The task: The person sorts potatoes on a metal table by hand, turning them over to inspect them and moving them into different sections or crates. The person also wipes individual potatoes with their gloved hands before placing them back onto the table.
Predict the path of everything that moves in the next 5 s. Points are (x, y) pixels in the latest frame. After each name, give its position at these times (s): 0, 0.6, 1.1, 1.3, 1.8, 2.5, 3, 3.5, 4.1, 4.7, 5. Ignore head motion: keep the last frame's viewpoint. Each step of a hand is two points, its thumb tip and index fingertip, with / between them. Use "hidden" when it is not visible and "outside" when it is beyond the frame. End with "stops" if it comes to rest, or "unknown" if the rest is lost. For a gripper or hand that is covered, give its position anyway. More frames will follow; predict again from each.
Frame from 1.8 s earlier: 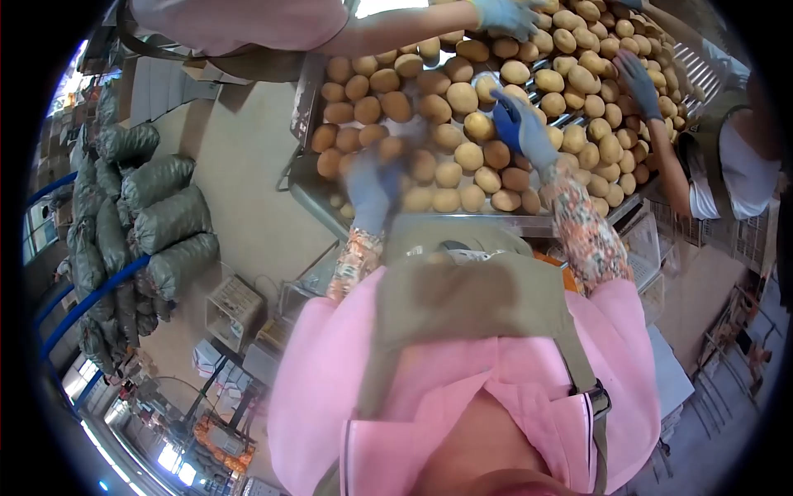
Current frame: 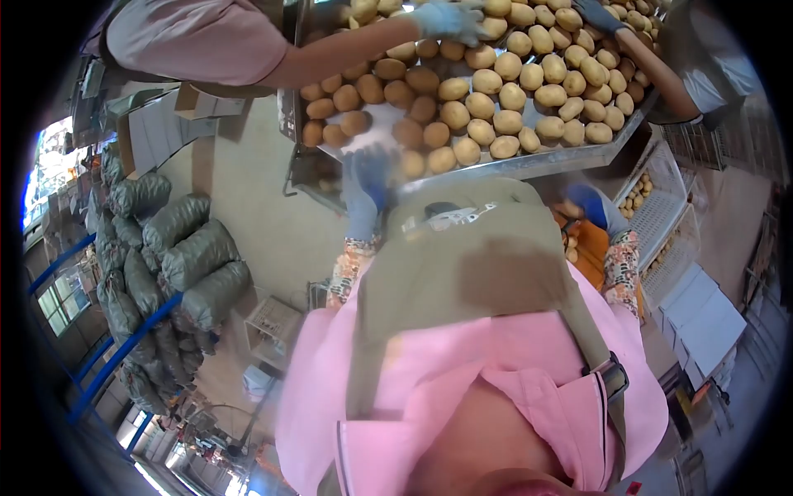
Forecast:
oval yellow potato: hidden hidden hidden hidden hidden (467, 94) (503, 98) hidden hidden hidden hidden
left hand: (379, 164)/(361, 151) (404, 163)/(378, 136) (388, 156)/(356, 144) (387, 156)/(357, 136) (422, 118)/(402, 90) (386, 167)/(362, 147) (411, 168)/(380, 139) (351, 183)/(324, 177) (372, 99)/(341, 88) (324, 121)/(315, 105) (340, 116)/(326, 115)
right hand: (565, 195)/(561, 189) (496, 128)/(494, 119) (452, 81)/(448, 59) (452, 131)/(434, 115) (439, 81)/(429, 70) (468, 110)/(461, 71) (483, 138)/(471, 115) (401, 140)/(384, 114) (395, 124)/(376, 116) (446, 142)/(438, 124) (441, 154)/(431, 143)

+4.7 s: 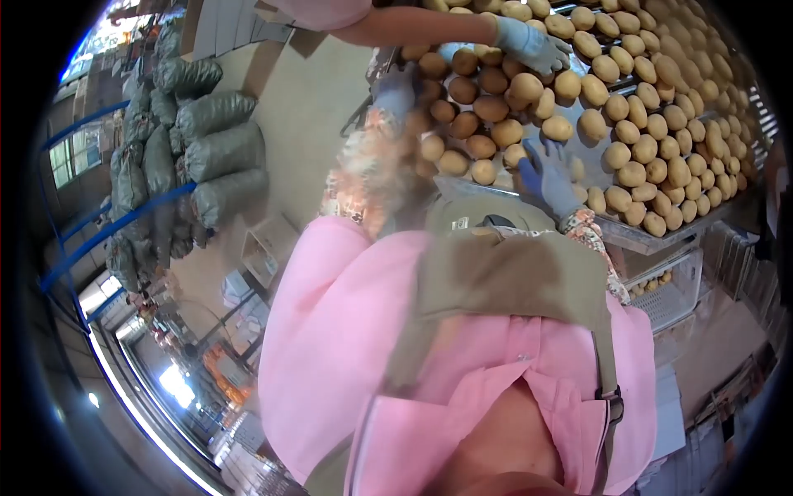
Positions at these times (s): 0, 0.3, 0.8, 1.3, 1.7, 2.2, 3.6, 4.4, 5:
round blemished potato: hidden hidden (483, 136) (517, 146) (524, 163) (516, 165) (576, 177) (649, 267) hidden
left hand: (416, 84)/(413, 64) (434, 87)/(419, 78) (485, 132)/(489, 114) (541, 153)/(527, 110) (541, 160)/(541, 120) (508, 128)/(539, 123) (483, 88)/(512, 78) (458, 140)/(459, 132) (500, 175)/(500, 146)
right hand: (525, 164)/(525, 143) (517, 174)/(512, 158) (541, 166)/(541, 150) (550, 175)/(542, 141) (541, 190)/(535, 164) (504, 199)/(526, 160) (608, 165)/(575, 135) (635, 255)/(649, 250) (582, 168)/(578, 151)

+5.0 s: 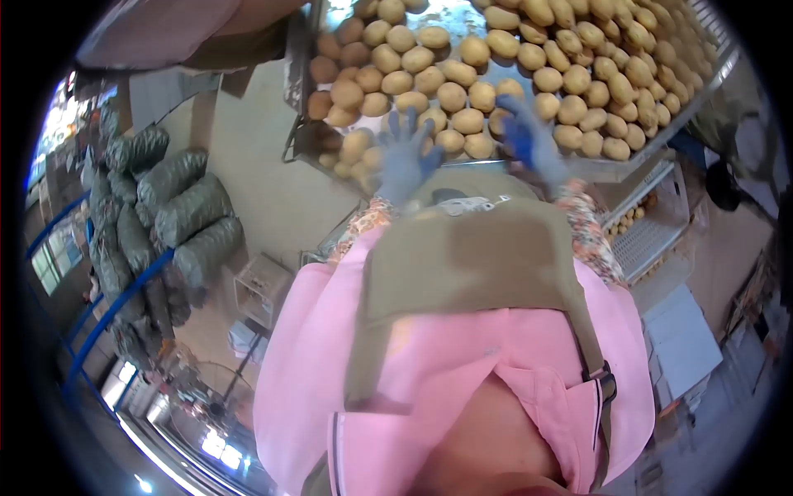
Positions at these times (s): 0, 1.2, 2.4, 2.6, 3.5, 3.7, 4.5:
left hand: (439, 151)/(430, 123) (371, 131)/(360, 112) (365, 170)/(345, 182) (361, 198)/(367, 208) (364, 237)/(370, 233) (377, 265)/(381, 261) (417, 310)/(422, 310)
right hand: (519, 116)/(510, 101) (480, 154)/(473, 113) (359, 66)/(348, 42) (343, 98)/(328, 63) (439, 106)/(426, 77) (418, 117)/(385, 94) (340, 159)/(322, 136)

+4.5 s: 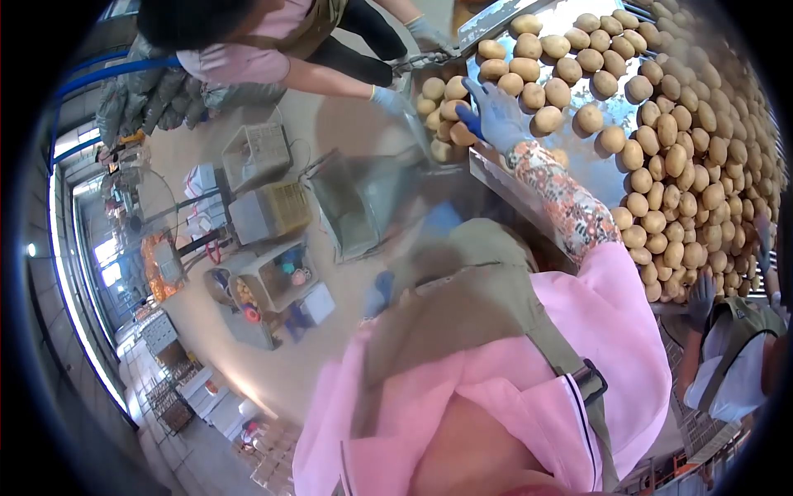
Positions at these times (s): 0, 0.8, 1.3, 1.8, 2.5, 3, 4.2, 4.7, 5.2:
green sack on wire stand: (359, 205) (359, 205) (359, 205) (387, 154) (450, 111) (446, 89) (445, 100) (441, 116) (439, 90)
left hand: (387, 278)/(389, 281) (375, 252)/(377, 251) (386, 248)/(387, 246) (396, 255)/(397, 251) (401, 233)/(402, 231) (458, 151)/(459, 153) (434, 152)/(438, 156) (440, 171)/(442, 165) (409, 156)/(406, 157)
right hand: (462, 111)/(465, 83) (468, 96)/(472, 68) (483, 83)/(487, 59) (485, 93)/(483, 67) (496, 121)/(499, 92) (526, 180)/(540, 160) (597, 256)/(611, 243) (597, 253)/(608, 240) (577, 219)/(596, 211)

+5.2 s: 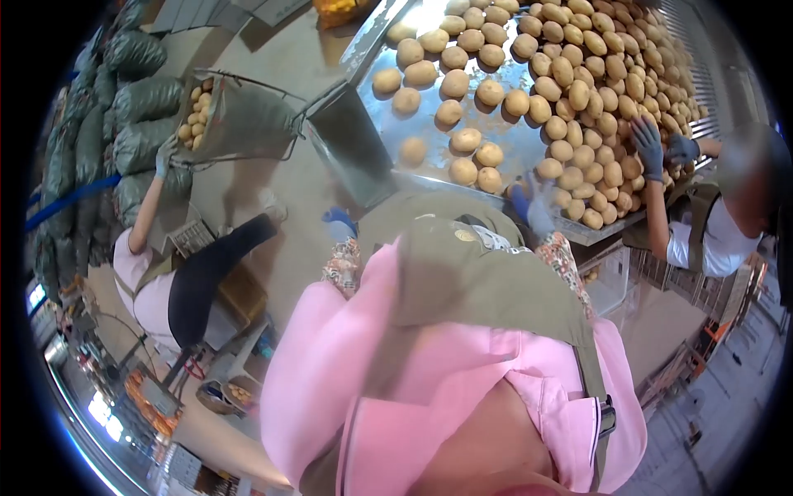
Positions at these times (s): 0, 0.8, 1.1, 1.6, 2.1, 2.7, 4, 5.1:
left hand: (335, 201)/(332, 203) (420, 102)/(405, 78) (514, 48)/(506, 25) (429, 69)/(424, 40) (395, 101)/(379, 74) (485, 128)/(483, 99) (404, 122)/(389, 96) (483, 181)/(497, 176)
right hand: (513, 188)/(527, 172) (586, 145)/(588, 135) (569, 78)/(575, 68) (463, 131)/(454, 109) (515, 171)/(526, 144) (510, 164)/(528, 145) (544, 172)/(531, 168) (555, 172)/(530, 158)

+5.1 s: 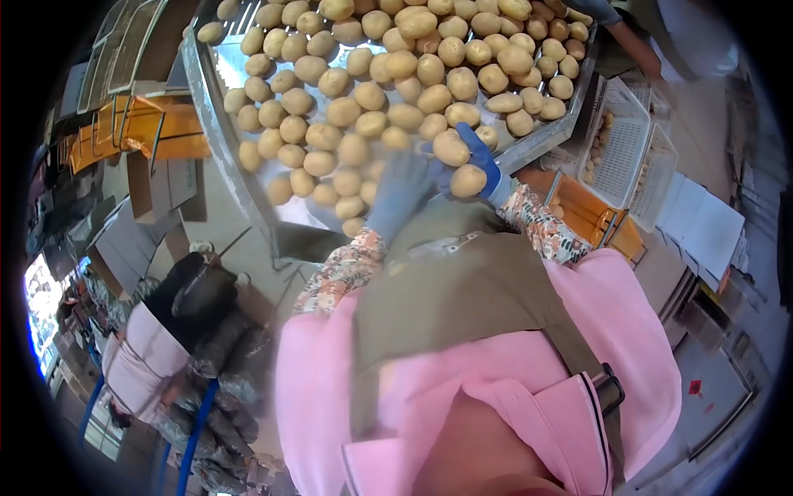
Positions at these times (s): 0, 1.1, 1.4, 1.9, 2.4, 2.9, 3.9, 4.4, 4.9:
oblong yellow potato: hidden hidden hidden hidden hidden (409, 170) (455, 144) (583, 206) (580, 205)
left hand: (424, 189)/(430, 171) (348, 214)/(325, 206) (313, 226)/(301, 215) (342, 91)/(339, 79) (360, 151)/(349, 139) (391, 154)/(384, 141) (349, 200)/(318, 182) (349, 185)/(320, 169) (404, 186)/(393, 162)
right hand: (466, 131)/(434, 140) (361, 194)/(346, 184) (451, 155)/(445, 130) (458, 82)/(451, 63) (418, 155)/(422, 119) (404, 191)/(387, 145) (443, 169)/(441, 139) (569, 201)/(577, 201) (567, 201)/(576, 201)

